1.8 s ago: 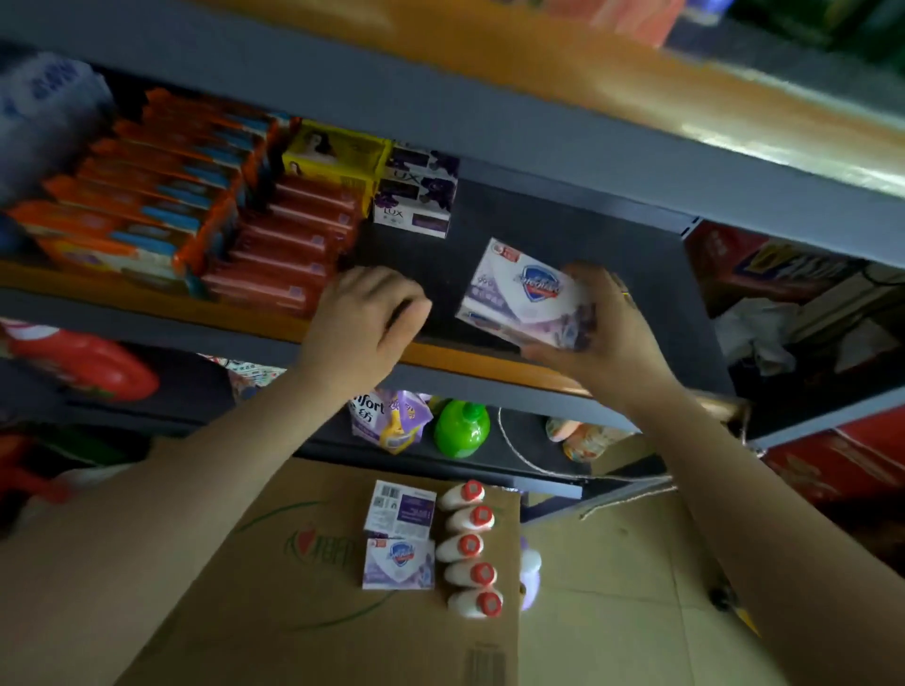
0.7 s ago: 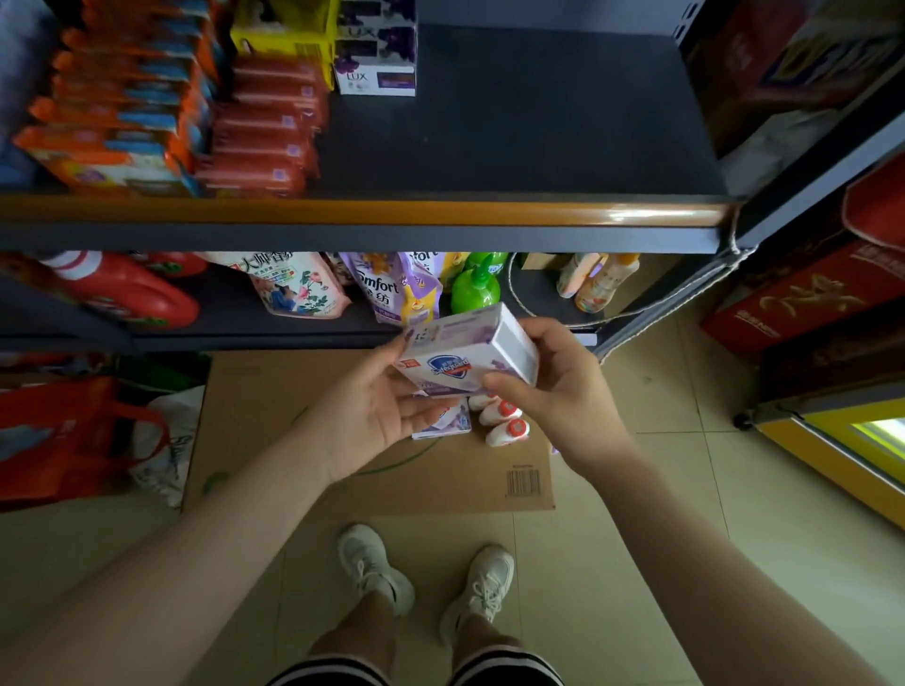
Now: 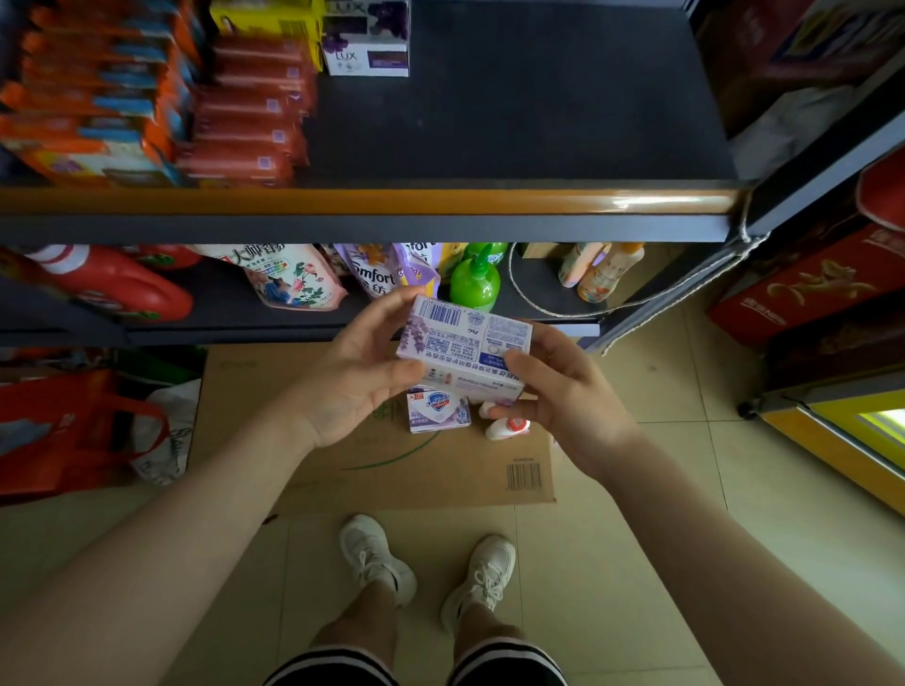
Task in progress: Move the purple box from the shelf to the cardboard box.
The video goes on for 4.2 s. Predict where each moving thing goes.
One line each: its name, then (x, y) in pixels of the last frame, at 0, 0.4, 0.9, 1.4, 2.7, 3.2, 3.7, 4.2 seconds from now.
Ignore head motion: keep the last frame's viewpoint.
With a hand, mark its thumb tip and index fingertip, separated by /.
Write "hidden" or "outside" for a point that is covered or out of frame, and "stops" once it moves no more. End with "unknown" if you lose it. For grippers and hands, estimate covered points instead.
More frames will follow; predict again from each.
lavender Safeguard soap box: (465, 347) (473, 361) (425, 388) (429, 420) (436, 404) stops
purple LUX soap box: (366, 44) (366, 44) (366, 44) hidden (350, 44) (364, 82) (361, 127) (374, 240)
left hand: (434, 372)/(435, 293) (432, 393)/(443, 327) (427, 381)/(405, 326) (412, 412)/(418, 411) (292, 227)/(279, 129) (298, 222)/(281, 134) (299, 220)/(281, 138) (338, 250)/(348, 246)
right hand: (503, 357)/(494, 333) (480, 392)/(498, 339) (443, 414)/(449, 383) (449, 400)/(442, 424) (374, 89)/(374, 56) (396, 133)/(378, 88) (370, 165)/(386, 92) (372, 298)/(414, 186)

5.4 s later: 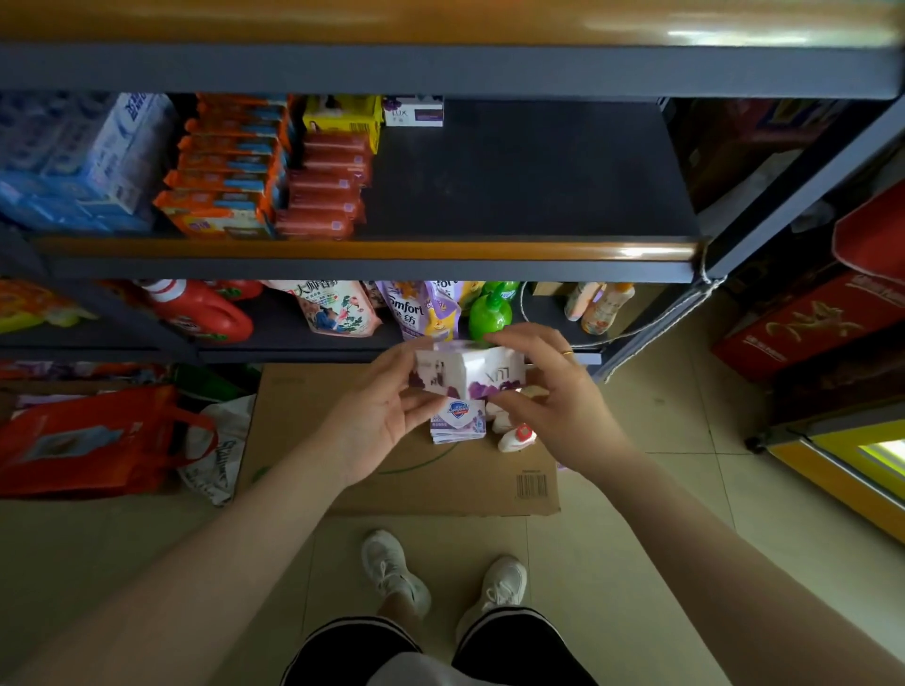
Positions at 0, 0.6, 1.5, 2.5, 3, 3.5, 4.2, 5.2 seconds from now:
purple LUX soap box: (468, 371) (465, 383) (444, 430) (447, 379) stops
purple LUX soap box: (413, 112) (413, 112) (413, 112) (413, 112) (413, 112) (411, 109) (415, 139) (438, 298)
left hand: (413, 352)/(438, 345) (452, 401)/(448, 333) (424, 407)/(433, 419) (416, 356)/(414, 338) (375, 248)/(360, 194) (377, 243)/(360, 188) (379, 244)/(361, 191) (414, 315)/(417, 290)
right hand: (484, 396)/(485, 340) (473, 422)/(475, 365) (454, 449)/(464, 403) (451, 345)/(448, 348) (424, 139)/(413, 118) (435, 136)/(417, 94) (420, 163)/(437, 99) (453, 340)/(462, 268)

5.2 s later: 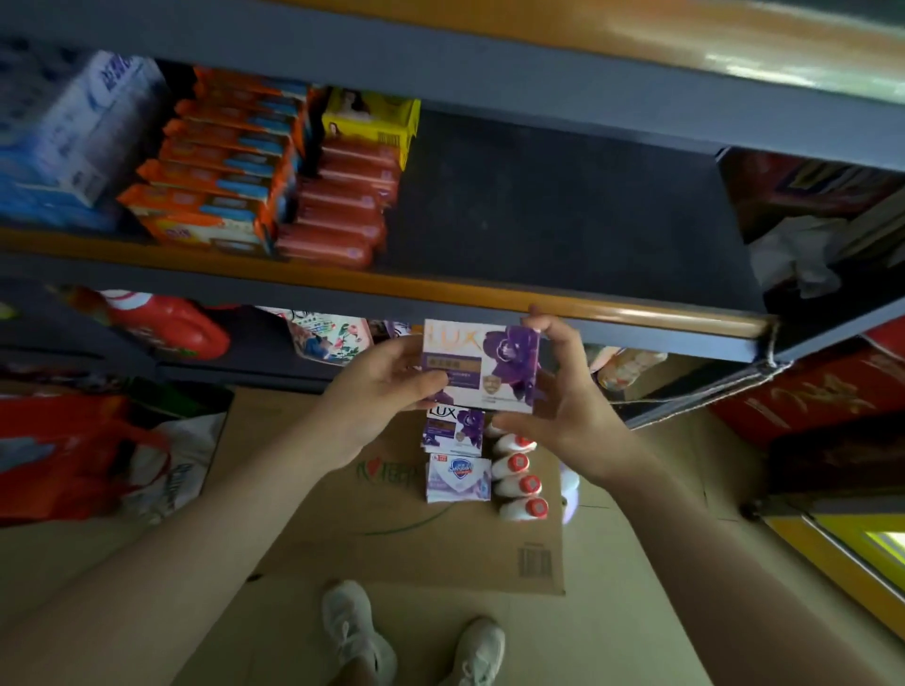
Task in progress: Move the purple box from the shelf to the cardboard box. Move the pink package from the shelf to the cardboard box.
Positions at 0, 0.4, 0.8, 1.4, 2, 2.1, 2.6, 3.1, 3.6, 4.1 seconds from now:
purple LUX soap box: (479, 365) (506, 423) (511, 426) (468, 448) (459, 500) (452, 513) (464, 423) (437, 412) stops
pink wrapped soap bar: (325, 248) (325, 248) (325, 248) (325, 248) (325, 248) (325, 248) (325, 248) (325, 248) (306, 243) (390, 253)
left hand: (443, 379)/(450, 349) (463, 442)/(471, 389) (481, 444)/(488, 385) (457, 480)/(452, 400) (443, 498)/(441, 485) (436, 477)/(444, 500) (439, 421)/(441, 425) (377, 394)/(382, 364) (255, 324)/(251, 245) (253, 332)/(255, 254)
right hand: (492, 419)/(515, 331) (539, 431)/(510, 407) (552, 434)/(498, 395) (462, 489)/(492, 403) (477, 498)/(480, 488) (481, 492)/(464, 527) (466, 428)/(479, 460) (459, 369)/(455, 365) (333, 274)/(309, 230) (399, 267)/(409, 234)

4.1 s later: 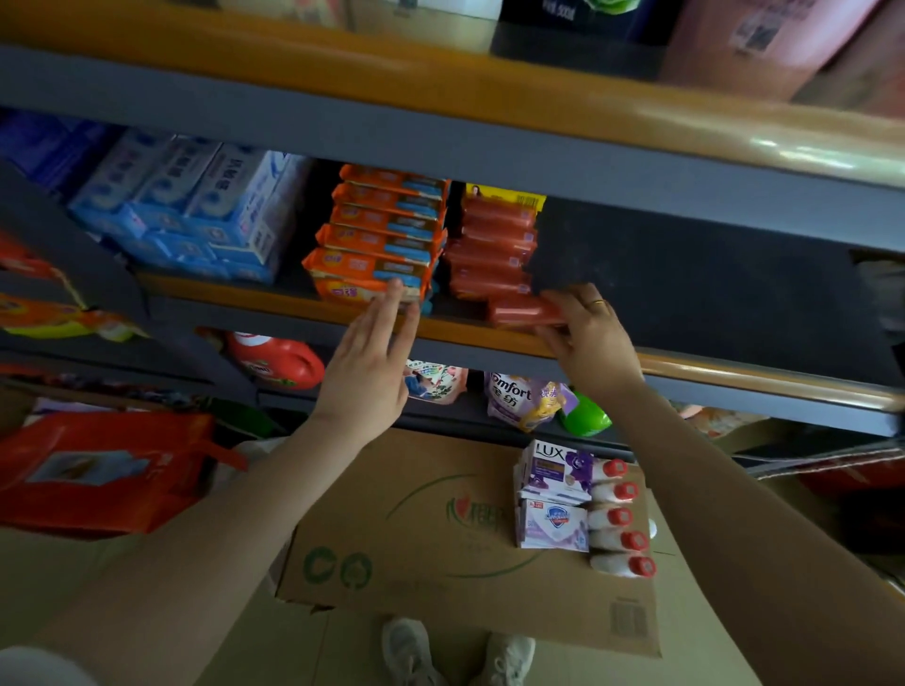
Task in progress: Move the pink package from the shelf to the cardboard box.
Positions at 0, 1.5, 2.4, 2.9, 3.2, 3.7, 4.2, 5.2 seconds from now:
pink wrapped soap bar: (526, 311) (590, 490) (490, 488) (495, 499) (501, 487) (474, 471) (491, 469) (491, 469)
pink wrapped soap bar: (489, 284) (489, 284) (489, 284) (489, 284) (489, 284) (489, 284) (489, 284) (510, 303)
left hand: (393, 383)/(405, 310) (585, 537)/(578, 475) (450, 455)/(455, 480) (485, 491)/(498, 459) (480, 476)/(472, 463) (475, 469)/(471, 450) (484, 454)/(493, 434) (462, 319)/(466, 272)
right hand: (540, 327)/(546, 294) (616, 533)/(596, 459) (498, 465)/(468, 460) (495, 501)/(494, 482) (515, 491)/(512, 482) (549, 456)/(543, 454) (546, 389)/(541, 387) (525, 326)/(528, 283)

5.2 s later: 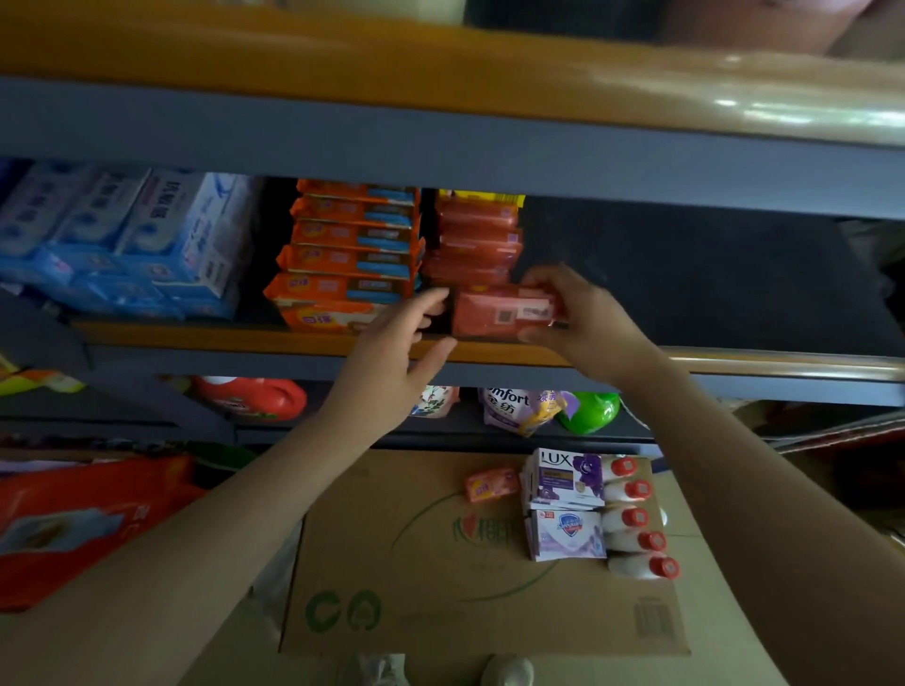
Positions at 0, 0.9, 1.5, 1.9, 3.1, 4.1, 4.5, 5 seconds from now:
pink wrapped soap bar: (502, 313) (536, 469) (534, 516) (532, 515) (496, 510) stops
pink wrapped soap bar: (467, 267) (467, 267) (467, 267) (467, 267) hidden (455, 267) (483, 313) (515, 421)
left hand: (453, 339)/(451, 285) (499, 448)/(534, 497) (497, 464)/(510, 461) (514, 489)/(523, 508) (479, 502)/(458, 488) (396, 363)/(385, 272) (444, 341)/(438, 274) (503, 419)/(514, 372)
right hand: (521, 336)/(519, 288) (576, 441)/(548, 444) (546, 484)/(546, 525) (556, 487)/(546, 545) (548, 528)/(539, 529) (474, 280)/(469, 241) (496, 337)/(491, 295) (518, 433)/(512, 388)

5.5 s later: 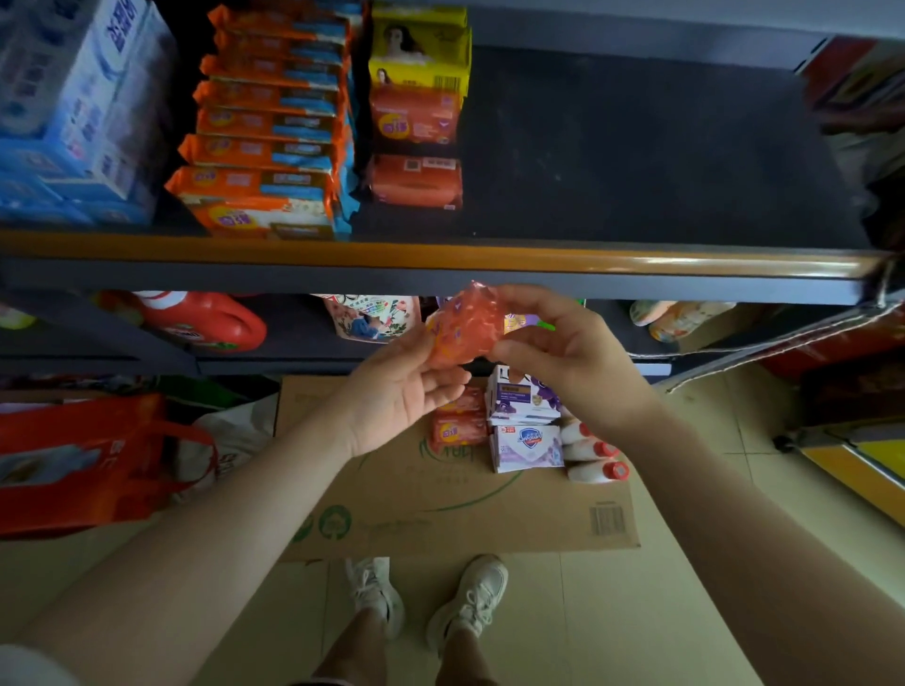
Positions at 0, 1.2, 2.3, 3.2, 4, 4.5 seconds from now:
pink wrapped soap bar: (465, 325) (452, 425) (456, 455) (456, 455) (456, 455) hidden
pink wrapped soap bar: (414, 180) (414, 180) (414, 180) (451, 199) (429, 391) (428, 516)
left hand: (441, 332)/(462, 330) (441, 444)/(447, 411) (371, 319)/(382, 276) (385, 245)/(378, 154) (433, 411)/(423, 339) (233, 639)/(240, 617)
right hand: (491, 347)/(486, 293) (487, 440)/(480, 423) (449, 278)/(434, 277) (436, 253)/(446, 191) (406, 431)/(401, 374) (390, 541)/(392, 519)

